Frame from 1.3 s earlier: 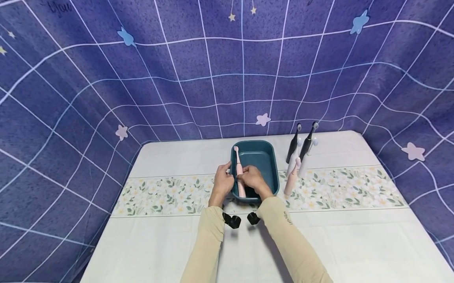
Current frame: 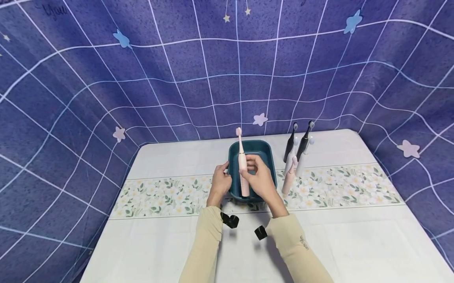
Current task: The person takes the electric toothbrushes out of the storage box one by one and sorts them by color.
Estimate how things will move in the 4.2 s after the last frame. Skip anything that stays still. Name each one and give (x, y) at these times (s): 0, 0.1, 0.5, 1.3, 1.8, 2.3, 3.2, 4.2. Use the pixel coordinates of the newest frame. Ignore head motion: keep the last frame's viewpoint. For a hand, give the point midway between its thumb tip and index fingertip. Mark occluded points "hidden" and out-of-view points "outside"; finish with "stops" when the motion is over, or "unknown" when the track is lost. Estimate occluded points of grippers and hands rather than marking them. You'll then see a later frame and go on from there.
pink electric toothbrush: (243, 165) (243, 166) (252, 175) (286, 185) (307, 179) (304, 174) stops
right hand: (238, 163) (238, 165) (246, 175) (281, 186) (303, 180) (301, 174) stops

